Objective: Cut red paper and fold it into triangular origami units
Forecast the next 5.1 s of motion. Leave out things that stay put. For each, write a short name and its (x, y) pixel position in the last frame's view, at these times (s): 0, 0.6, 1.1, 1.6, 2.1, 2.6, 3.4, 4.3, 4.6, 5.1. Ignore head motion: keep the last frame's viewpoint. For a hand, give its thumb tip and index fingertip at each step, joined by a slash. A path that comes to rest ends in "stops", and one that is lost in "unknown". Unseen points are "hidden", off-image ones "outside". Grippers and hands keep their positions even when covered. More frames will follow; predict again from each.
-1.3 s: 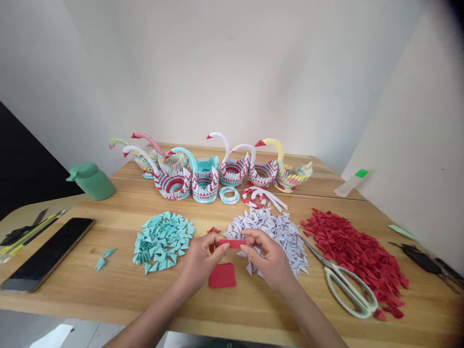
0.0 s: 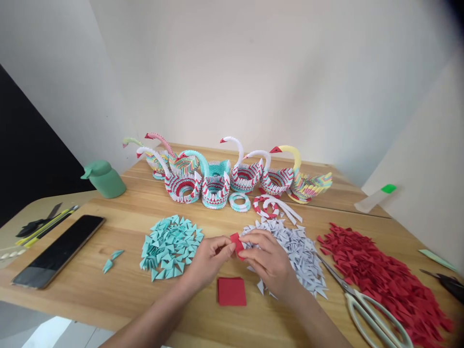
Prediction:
small red paper piece: (236, 244) (239, 246) (239, 247) (236, 246) (235, 246) (235, 246) (238, 253) (240, 255) (243, 258) (240, 251)
left hand: (238, 245)/(235, 258) (241, 244)/(234, 254) (242, 245)/(236, 251) (242, 245)/(238, 250) (242, 245)/(236, 253) (241, 245)/(235, 254) (237, 241)/(231, 252) (241, 250)/(232, 256) (242, 254)/(237, 260) (240, 248)/(234, 256)
right hand: (246, 252)/(239, 256) (266, 301)/(258, 302) (258, 250)/(256, 253) (242, 248)/(245, 259) (243, 247)/(245, 261) (243, 247)/(246, 262) (241, 253)/(247, 265) (241, 249)/(239, 251) (244, 248)/(244, 257) (256, 251)/(246, 248)

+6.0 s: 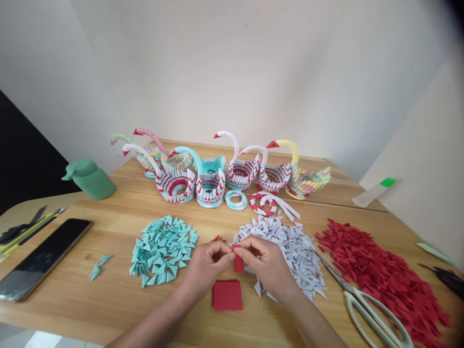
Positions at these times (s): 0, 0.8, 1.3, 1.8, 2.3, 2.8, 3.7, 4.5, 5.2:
small red paper piece: (238, 258) (236, 258) (237, 259) (233, 252) (238, 263) (238, 263) (241, 263) (228, 238) (230, 246)
left hand: (238, 254)/(232, 262) (235, 254)/(230, 260) (235, 254)/(231, 260) (233, 248)/(227, 256) (236, 255)/(231, 263) (238, 254)/(233, 262) (242, 260)/(233, 267) (227, 239)/(221, 249) (226, 239)/(220, 251)
right hand: (236, 248)/(240, 259) (233, 250)/(236, 254) (236, 247)/(239, 258) (244, 238)/(235, 234) (235, 248)/(239, 259) (237, 246)/(239, 258) (237, 244)/(244, 258) (234, 247)/(242, 259) (245, 243)/(236, 235)

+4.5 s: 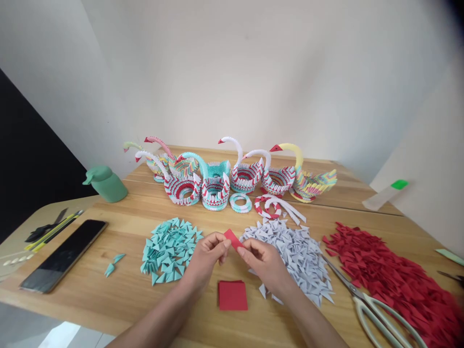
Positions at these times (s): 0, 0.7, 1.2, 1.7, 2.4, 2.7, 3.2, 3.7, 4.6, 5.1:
small red paper piece: (233, 239) (235, 246) (233, 247) (235, 243) (236, 245) (236, 245) (232, 244) (230, 240) (240, 254) (242, 255)
left hand: (232, 239)/(226, 249) (230, 239)/(225, 251) (231, 240)/(227, 248) (232, 242)/(229, 247) (234, 243)/(232, 251) (233, 243)/(231, 251) (240, 249)/(235, 258) (230, 241)/(224, 251) (236, 259)/(234, 271) (239, 261)/(236, 275)
right hand: (239, 248)/(247, 260) (249, 243)/(241, 236) (250, 245)/(241, 245) unknown

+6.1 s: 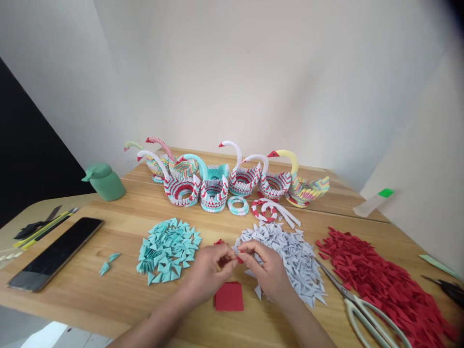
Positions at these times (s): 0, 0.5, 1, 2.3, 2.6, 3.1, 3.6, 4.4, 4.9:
small red paper piece: (239, 257) (239, 254) (250, 248) (239, 240) (237, 237) (240, 239) (238, 240) (241, 243) (239, 246)
left hand: (234, 260)/(234, 268) (239, 257)/(234, 266) (254, 244)/(244, 250) (242, 238)/(239, 247) (238, 237)/(235, 246) (242, 242)/(239, 250) (247, 248)/(241, 250) (240, 242)/(237, 248) (242, 241)/(238, 251)
right hand: (242, 252)/(239, 256) (243, 248)/(240, 254) (255, 241)/(250, 246) (253, 246)/(241, 248) (248, 244)/(241, 244) (249, 240)/(249, 246) (248, 243)/(248, 250) (247, 241)/(247, 244) (250, 243)/(244, 243)

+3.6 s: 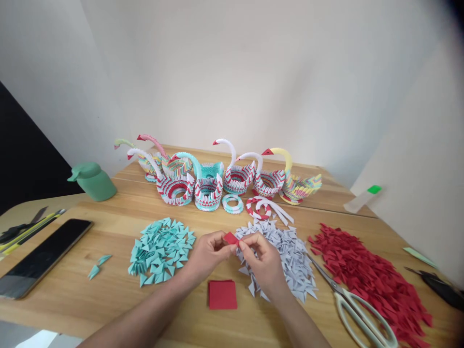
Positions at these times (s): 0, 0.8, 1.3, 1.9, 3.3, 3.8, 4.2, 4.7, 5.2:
small red paper piece: (231, 239) (234, 242) (232, 244) (232, 245) (232, 249) (232, 249) (232, 248) (237, 245) (234, 237)
left hand: (240, 246)/(234, 249) (234, 241)/(230, 246) (235, 239)/(232, 249) (235, 238)/(231, 248) (235, 241)/(230, 247) stops
right hand: (241, 242)/(242, 248) (241, 240)/(240, 242) (244, 241)/(237, 242) (246, 245)/(232, 248) (238, 242)/(235, 242) (237, 245)/(239, 250) (238, 245)/(239, 253) (247, 236)/(246, 244) (240, 241)/(240, 250)

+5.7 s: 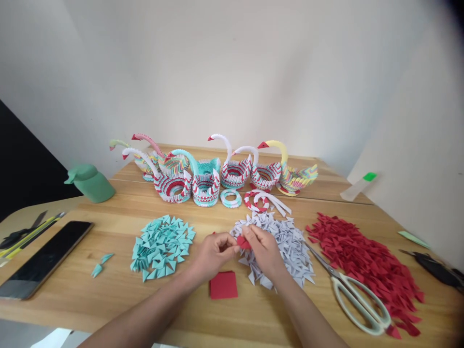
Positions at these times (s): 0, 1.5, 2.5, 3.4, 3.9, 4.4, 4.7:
small red paper piece: (243, 243) (231, 239) (227, 246) (230, 236) (231, 238) (229, 238) (232, 241)
left hand: (242, 246)/(234, 251) (233, 232)/(229, 241) (234, 235)/(230, 244) (235, 233)/(229, 237) (235, 232)/(230, 238) (232, 230)/(228, 236) (235, 236)/(231, 240)
right hand: (244, 228)/(244, 243) (237, 233)/(234, 240) (239, 241)/(230, 243) (240, 233)/(238, 234) (234, 237)/(234, 234) (238, 238)/(232, 239) (239, 241)/(233, 245)

